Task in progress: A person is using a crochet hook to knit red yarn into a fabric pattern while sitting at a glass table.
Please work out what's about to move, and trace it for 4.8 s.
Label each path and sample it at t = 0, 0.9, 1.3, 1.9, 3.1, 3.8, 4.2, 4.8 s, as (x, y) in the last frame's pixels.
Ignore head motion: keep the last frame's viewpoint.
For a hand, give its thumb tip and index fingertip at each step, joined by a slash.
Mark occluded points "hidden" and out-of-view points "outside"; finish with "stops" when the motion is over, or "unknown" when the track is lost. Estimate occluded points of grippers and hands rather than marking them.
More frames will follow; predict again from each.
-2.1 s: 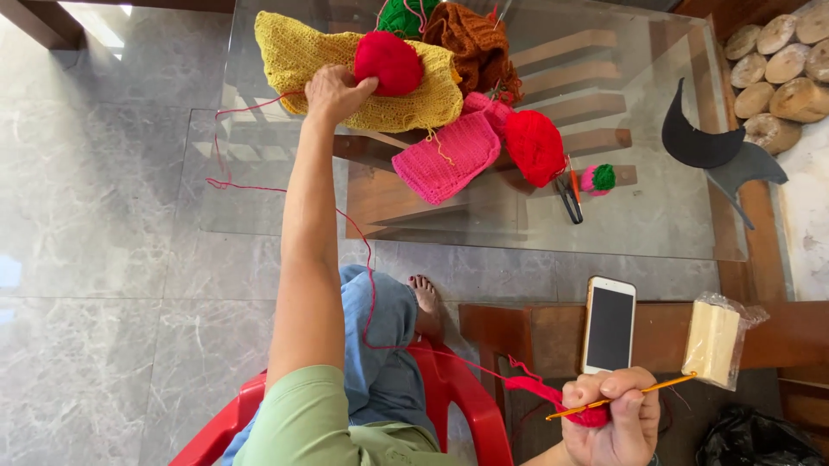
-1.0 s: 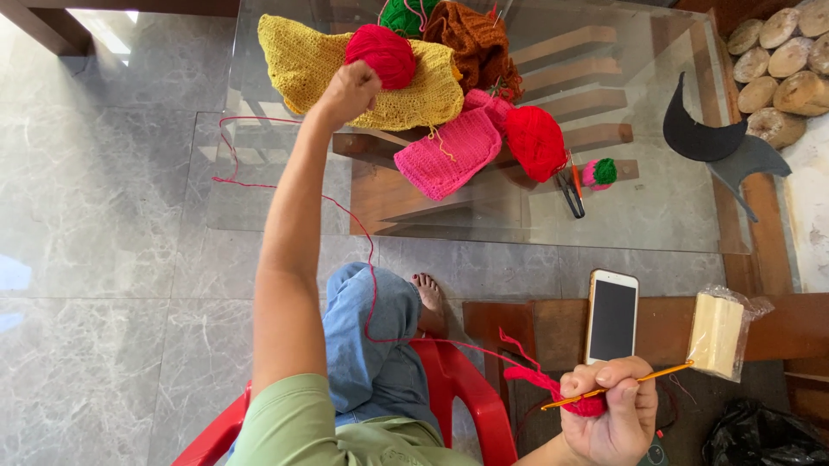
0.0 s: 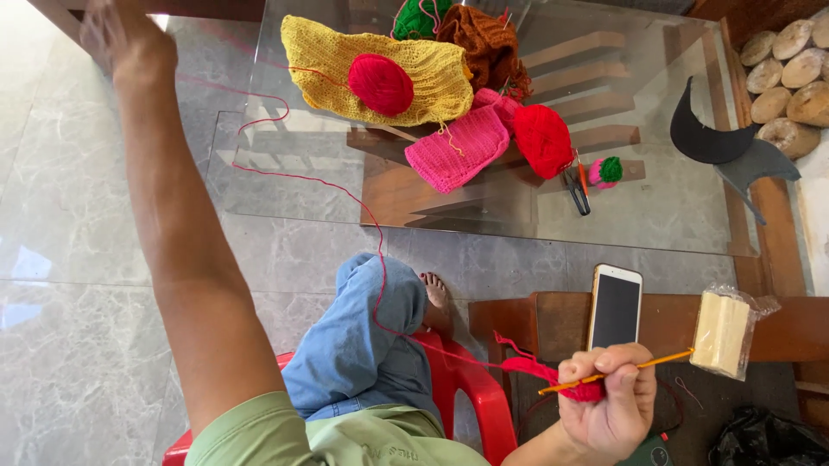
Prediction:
orange crochet hook: (617, 371) (504, 388) (522, 376) (514, 372) (513, 415) (496, 377) (497, 384) (507, 392)
red crocheted strip: (562, 381) (461, 412) (478, 400) (475, 396) (458, 421) (443, 405) (438, 410) (442, 416)
right hand: (627, 367)/(602, 365) (515, 387)/(493, 378) (536, 371)/(513, 366) (530, 366)/(506, 365) (517, 411)/(500, 395) (522, 378)/(499, 365) (514, 381)/(493, 372) (525, 392)/(501, 383)

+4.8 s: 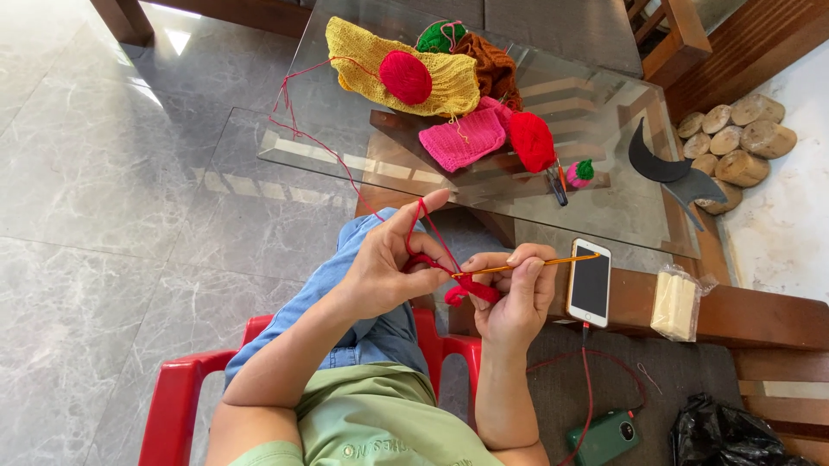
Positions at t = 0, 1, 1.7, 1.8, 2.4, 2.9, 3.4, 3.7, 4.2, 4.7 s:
orange crochet hook: (525, 265) (502, 278) (524, 282) (499, 275) (498, 285) (519, 284) (530, 303) (539, 284) (537, 285) (513, 264)
red crocheted strip: (469, 287) (473, 264) (469, 273) (466, 268) (467, 275) (467, 274) (458, 281) (455, 286) (450, 280) (480, 268)
left hand: (446, 279)/(445, 191) (464, 258)/(442, 181) (458, 262)/(449, 198) (463, 265)/(453, 200) (477, 268)/(464, 203) (464, 268)/(453, 204) (460, 268)/(460, 222) (458, 271)/(461, 231) (453, 257)/(461, 231) (474, 272)/(470, 240)
right hand: (540, 262)/(519, 260) (507, 279)/(495, 263) (529, 273)/(512, 272) (502, 261)/(492, 266) (484, 273)/(488, 264) (518, 277)/(503, 269) (528, 295)/(514, 287) (546, 283)/(526, 281) (544, 287)/(523, 282) (531, 263)/(509, 261)

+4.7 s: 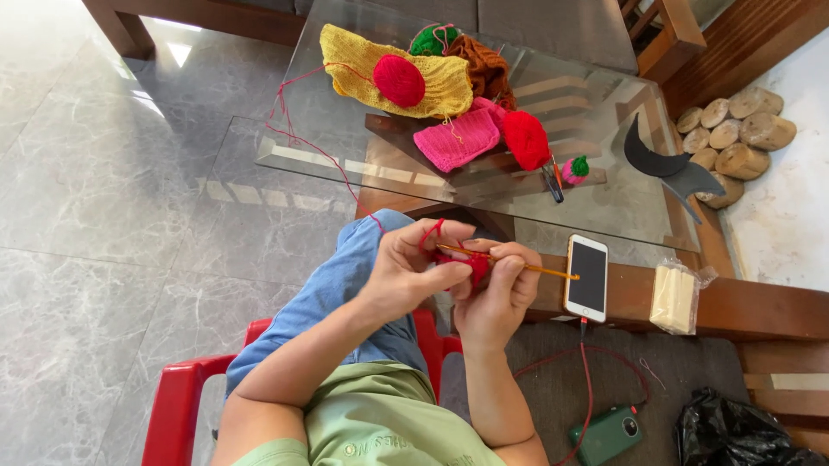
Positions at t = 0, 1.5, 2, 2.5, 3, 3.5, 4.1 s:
orange crochet hook: (506, 261) (490, 291) (523, 285) (533, 302) (508, 278) (513, 261) (511, 258)
red crocheted strip: (473, 265) (472, 270) (463, 276) (429, 301) (468, 269) stops
left hand: (467, 269)/(463, 238) (477, 275)/(438, 179) (459, 267)/(429, 180) (437, 285)/(461, 220) (469, 266)/(438, 195) (476, 278)/(467, 210) (452, 272)/(459, 228)
right hand: (523, 259)/(503, 259) (482, 289)/(481, 274) (528, 292)/(509, 275) (547, 307)/(519, 295) (519, 282)/(500, 272) (531, 262)/(509, 256) (528, 255)/(508, 253)

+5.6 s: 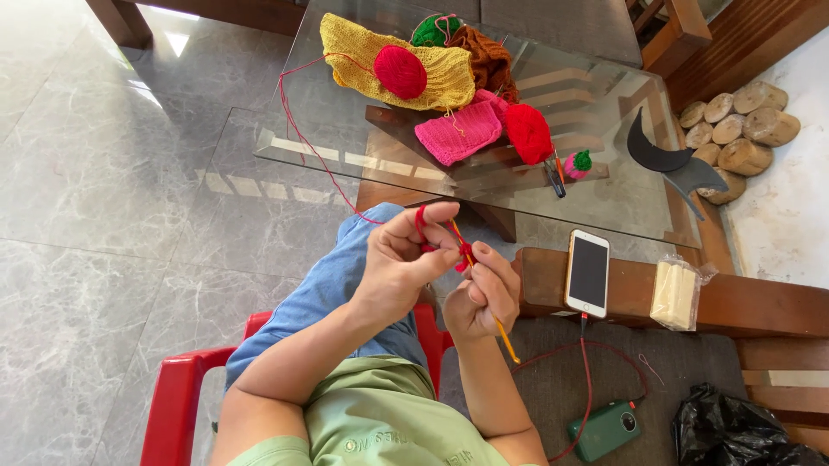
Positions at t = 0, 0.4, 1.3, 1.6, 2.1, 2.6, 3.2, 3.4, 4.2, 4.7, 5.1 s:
orange crochet hook: (484, 291) (522, 302) (501, 259) (519, 263) (504, 275) (479, 280) (525, 284) (534, 291) (506, 275) (507, 279) (496, 291)
red crocheted strip: (465, 258) (473, 272) (472, 260) (478, 279) (477, 273) (464, 257) (456, 283) (453, 269) (465, 262) (469, 271) (464, 263)
left hand: (456, 255)/(454, 208) (448, 253)/(446, 231) (469, 263)/(468, 237) (446, 258)/(431, 256) (474, 265)/(444, 171) (466, 262)/(438, 178) (455, 260)/(441, 197) (453, 262)/(442, 202) (476, 270)/(448, 208) (431, 226)/(422, 182) (443, 236)/(422, 172)
right hand: (484, 288)/(483, 271) (523, 298)/(508, 282) (508, 252)/(491, 257) (542, 254)/(518, 258) (511, 276)/(496, 266) (465, 273)/(471, 260) (531, 288)/(509, 278) (540, 295)/(518, 283) (505, 277)/(490, 265) (505, 281)/(493, 268) (489, 290)/(483, 272)

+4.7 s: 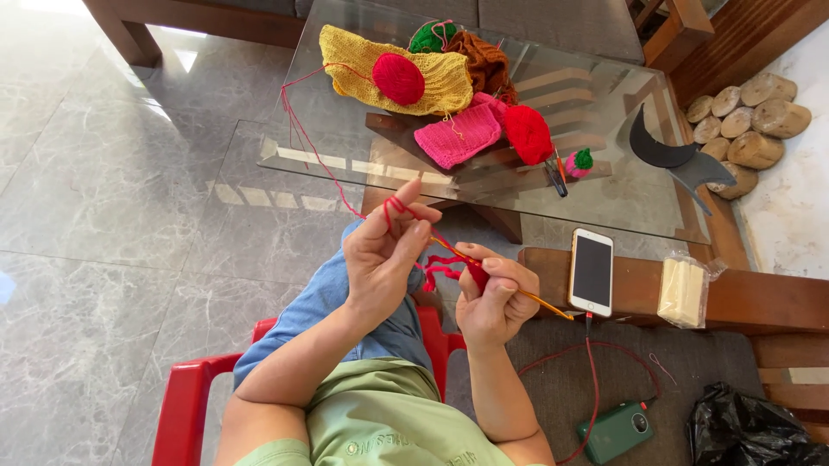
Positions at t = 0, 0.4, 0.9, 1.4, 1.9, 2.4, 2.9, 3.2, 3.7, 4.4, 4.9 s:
orange crochet hook: (504, 277) (492, 289) (479, 276) (488, 268) (499, 290) (474, 268) (518, 274) (531, 285) (540, 285) (512, 308) (536, 290)
red crocheted strip: (466, 271) (460, 262) (456, 250) (467, 258) (463, 269) (458, 266) (465, 274) (461, 276) (465, 279) (457, 278) (448, 303)
left hand: (426, 227)/(415, 183) (438, 236)/(414, 173) (445, 239)/(403, 162) (462, 252)/(414, 167) (455, 250)/(412, 167) (463, 254)/(417, 173) (456, 258)/(416, 173) (449, 257)/(421, 176) (451, 268)/(442, 186) (453, 258)/(444, 190) (448, 283)/(469, 244)
right hand: (502, 279)/(491, 267) (486, 288)/(479, 271) (466, 270)/(464, 254) (489, 270)/(478, 254) (504, 299)/(493, 279) (467, 266)/(468, 252) (524, 276)/(506, 266) (537, 288)/(519, 275) (551, 291)/(530, 281) (510, 315)/(502, 290) (538, 296)/(514, 286)

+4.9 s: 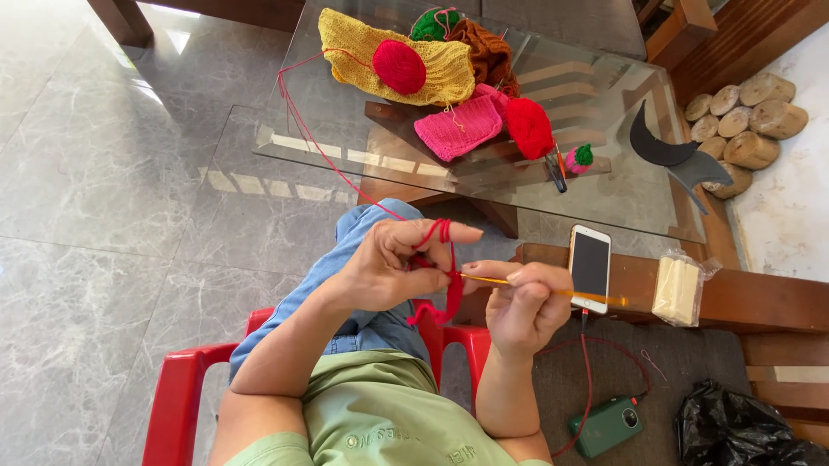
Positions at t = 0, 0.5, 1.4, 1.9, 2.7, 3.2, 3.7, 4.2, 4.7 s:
orange crochet hook: (541, 287) (505, 259) (501, 237) (519, 263) (511, 256) (502, 249) (508, 266) (485, 262) (509, 257)
red crocheted strip: (452, 299) (474, 267) (464, 270) (447, 267) (465, 277) (470, 258) (477, 269) (461, 267) (460, 262)
left hand: (453, 278)/(476, 240) (472, 260)/(460, 191) (458, 252)/(431, 174) (441, 252)/(429, 175) (456, 260)/(449, 191) (470, 259)/(449, 180) (479, 253)/(458, 186) (472, 242)/(454, 174) (456, 241)/(440, 178)
right hand: (544, 294)/(519, 283) (522, 261)/(500, 254) (526, 238)/(505, 232) (529, 267)/(508, 258) (525, 261)/(502, 253) (521, 255)/(500, 244) (502, 259)/(494, 245) (478, 264)/(479, 249) (513, 265)/(492, 246)

